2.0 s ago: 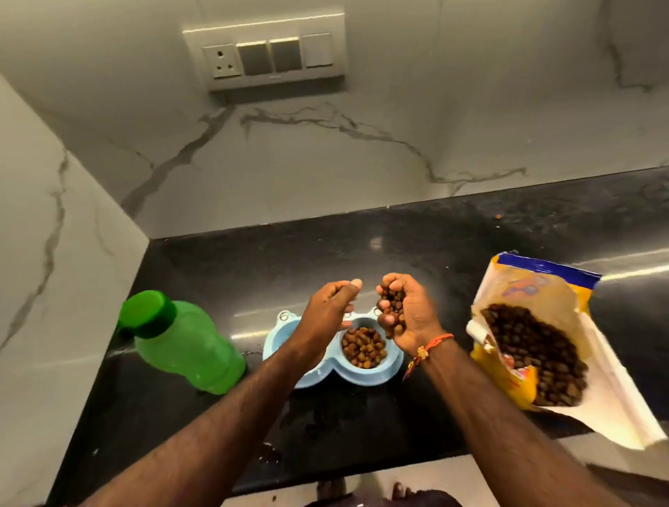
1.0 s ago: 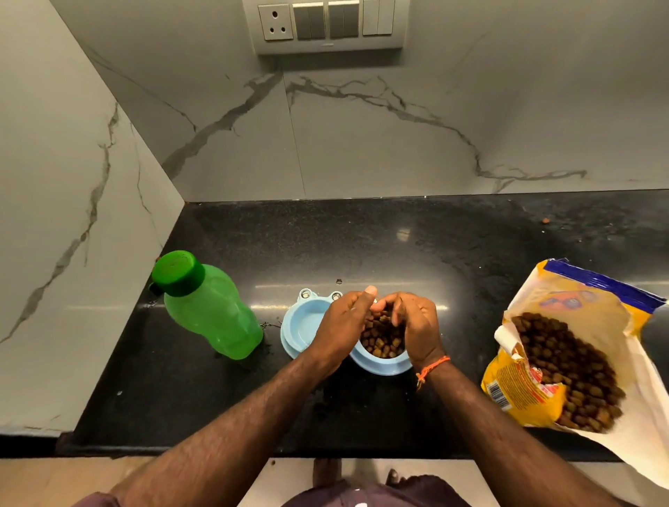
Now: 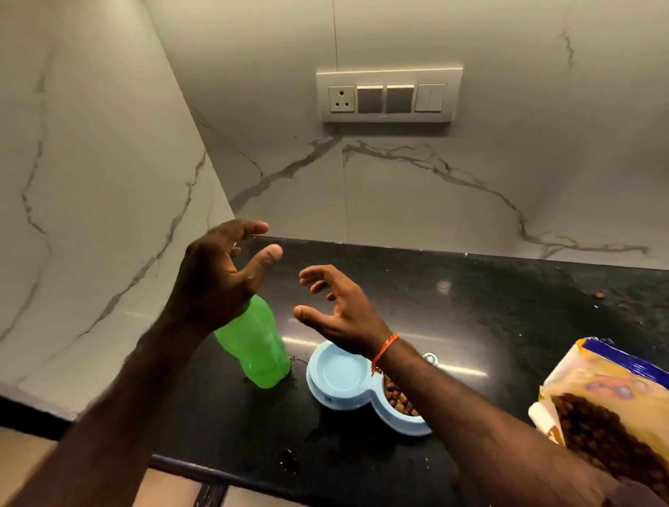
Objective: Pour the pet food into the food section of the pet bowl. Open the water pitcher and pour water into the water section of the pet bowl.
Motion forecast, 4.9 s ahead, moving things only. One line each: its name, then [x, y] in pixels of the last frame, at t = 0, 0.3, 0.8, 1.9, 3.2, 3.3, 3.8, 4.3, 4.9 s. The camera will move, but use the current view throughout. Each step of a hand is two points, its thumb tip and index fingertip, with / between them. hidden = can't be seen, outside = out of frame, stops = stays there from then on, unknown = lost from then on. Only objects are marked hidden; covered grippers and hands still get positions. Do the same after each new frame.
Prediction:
green plastic water bottle: [251, 340] [251, 340] [250, 337] [451, 286] [450, 299] [449, 299] [435, 302] [428, 306] [430, 330]
green bottle cap: [233, 298] [233, 298] [232, 279] [425, 192] [416, 213] [414, 207] [394, 224] [372, 228] [325, 274]
left hand: [278, 247]/[265, 224] [273, 302]/[261, 268] [268, 288]/[261, 278] [406, 220]/[433, 166] [457, 170]/[386, 190] [448, 204]/[438, 173] [415, 169]/[382, 214] [413, 200]/[398, 215] [342, 239]/[327, 269]
right hand: [295, 307]/[303, 277] [257, 355]/[271, 277] [238, 353]/[253, 283] [404, 284]/[458, 216] [404, 298]/[455, 222] [405, 298]/[455, 223] [393, 311]/[436, 234] [391, 314]/[428, 238] [403, 353]/[407, 273]

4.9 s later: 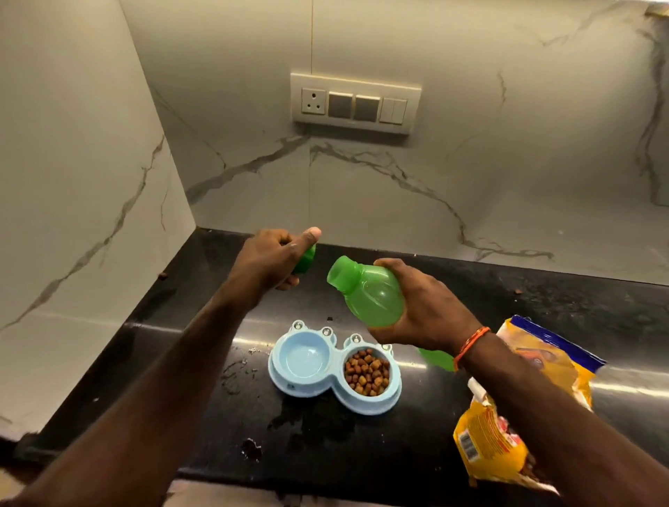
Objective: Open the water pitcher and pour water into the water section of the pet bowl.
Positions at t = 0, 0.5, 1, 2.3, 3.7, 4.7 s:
green plastic water bottle: [394, 312] [380, 335] [382, 336] [383, 334] [389, 333] [391, 326]
green bottle cap: [304, 257] [285, 301] [284, 307] [282, 310] [285, 312] [288, 311]
left hand: [318, 227]/[300, 256] [294, 281]/[284, 292] [292, 287]/[284, 297] [290, 291]/[281, 301] [292, 293]/[284, 301] [296, 291]/[288, 301]
right hand: [370, 333]/[375, 262] [366, 360]/[359, 293] [367, 367]/[356, 302] [368, 369]/[353, 303] [372, 371]/[358, 301] [373, 365]/[358, 296]

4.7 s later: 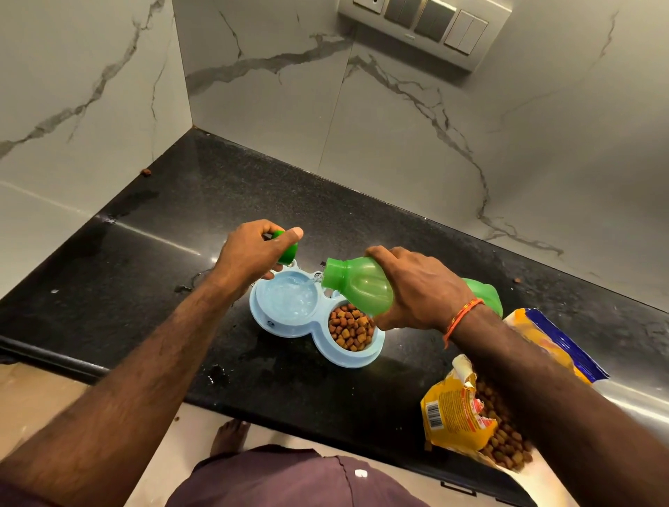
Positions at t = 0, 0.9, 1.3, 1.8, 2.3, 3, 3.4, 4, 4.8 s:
green plastic water bottle: [395, 290] [400, 287] [397, 290] [368, 274] [356, 257] [321, 233] [303, 222] [284, 209] [179, 198]
green bottle cap: [284, 247] [284, 245] [285, 243] [328, 207] [362, 167] [328, 126] [308, 120] [278, 98] [176, 104]
left hand: [298, 228]/[286, 235] [297, 227]/[285, 234] [297, 223]/[276, 230] [351, 196]/[324, 183] [345, 199]/[395, 185] [343, 152]/[365, 133] [314, 148]/[352, 121] [314, 110]/[298, 98] [205, 152]/[210, 126]
right hand: [366, 325]/[366, 249] [371, 322]/[369, 246] [367, 323]/[370, 250] [343, 297]/[366, 220] [322, 272]/[367, 188] [285, 241]/[339, 159] [269, 226]/[324, 157] [243, 208]/[299, 132] [203, 230]/[269, 143]

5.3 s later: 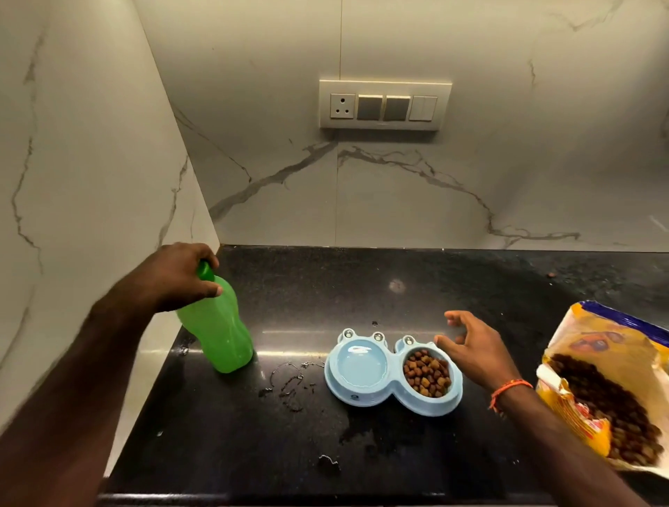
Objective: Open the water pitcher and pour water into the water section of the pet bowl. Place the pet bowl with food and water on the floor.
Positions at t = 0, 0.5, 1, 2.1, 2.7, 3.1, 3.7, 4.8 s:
light blue double pet bowl: [394, 374] [394, 374] [394, 373] [351, 367] [256, 502] outside outside outside
green bottle cap: [204, 271] [192, 277] [192, 277] [192, 277] [192, 277] [192, 277] hidden hidden
left hand: [221, 293]/[216, 267] [332, 302]/[327, 301] [337, 359]/[335, 364] [283, 380]/[275, 389] outside outside unknown
right hand: [436, 339]/[445, 315] [455, 356]/[457, 351] [449, 365]/[452, 374] [396, 333]/[410, 343] [301, 407]/[324, 405] outside outside outside

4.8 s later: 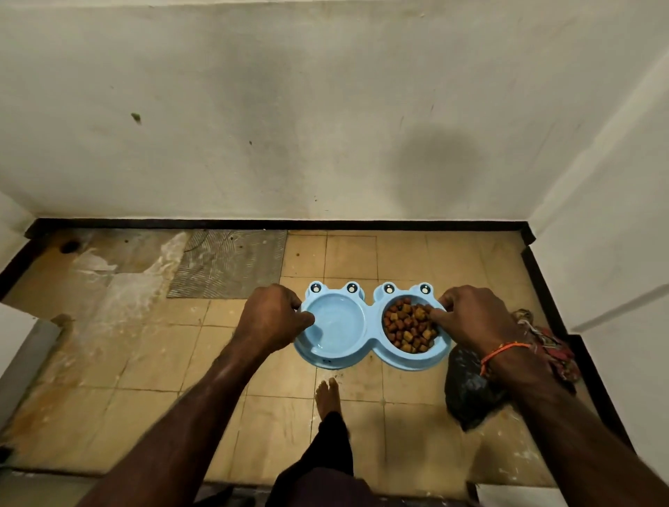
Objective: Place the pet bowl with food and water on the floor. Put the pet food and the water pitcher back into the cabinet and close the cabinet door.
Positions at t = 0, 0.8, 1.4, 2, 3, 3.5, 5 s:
light blue double pet bowl: [372, 326] [354, 246] [360, 282] [359, 302] [362, 295] [362, 295] hidden
left hand: [309, 318]/[303, 319] [322, 245]/[315, 248] [336, 282]/[332, 284] [340, 302]/[338, 305] [368, 238]/[346, 222] [394, 164]/[363, 135] unknown
right hand: [430, 310]/[441, 315] [387, 242]/[394, 248] [381, 279]/[386, 281] [378, 300]/[382, 302] [378, 251]/[392, 231] [401, 178]/[436, 145] unknown

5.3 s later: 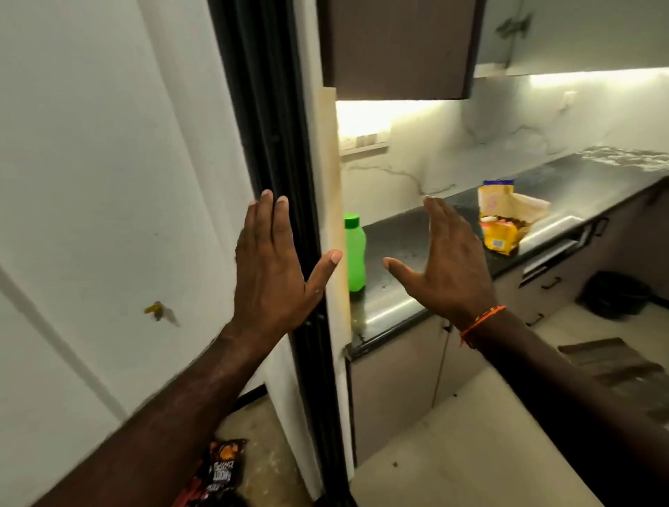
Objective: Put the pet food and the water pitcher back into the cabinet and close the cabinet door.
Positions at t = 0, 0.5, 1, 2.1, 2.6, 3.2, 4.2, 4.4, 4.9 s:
yellow pet food bag: [504, 220] [504, 220] [504, 220] [504, 220] [504, 217] [505, 204] [497, 24] [482, 16] [445, 35]
left hand: [332, 248]/[278, 199] [494, 218]/[457, 171] [561, 194]/[524, 160] [521, 228]/[486, 201] [512, 223]/[497, 210] [510, 211]/[505, 198] [487, 18]/[486, 21] [477, 7]/[469, 12] [433, 33]/[427, 35]
right hand: [388, 257]/[432, 196] [531, 226]/[589, 180] [584, 211]/[636, 171] [540, 201]/[536, 195] [504, 216]/[501, 216] [505, 196]/[505, 204] [507, 18]/[504, 25] [495, 6]/[490, 15] [456, 27]/[456, 31]

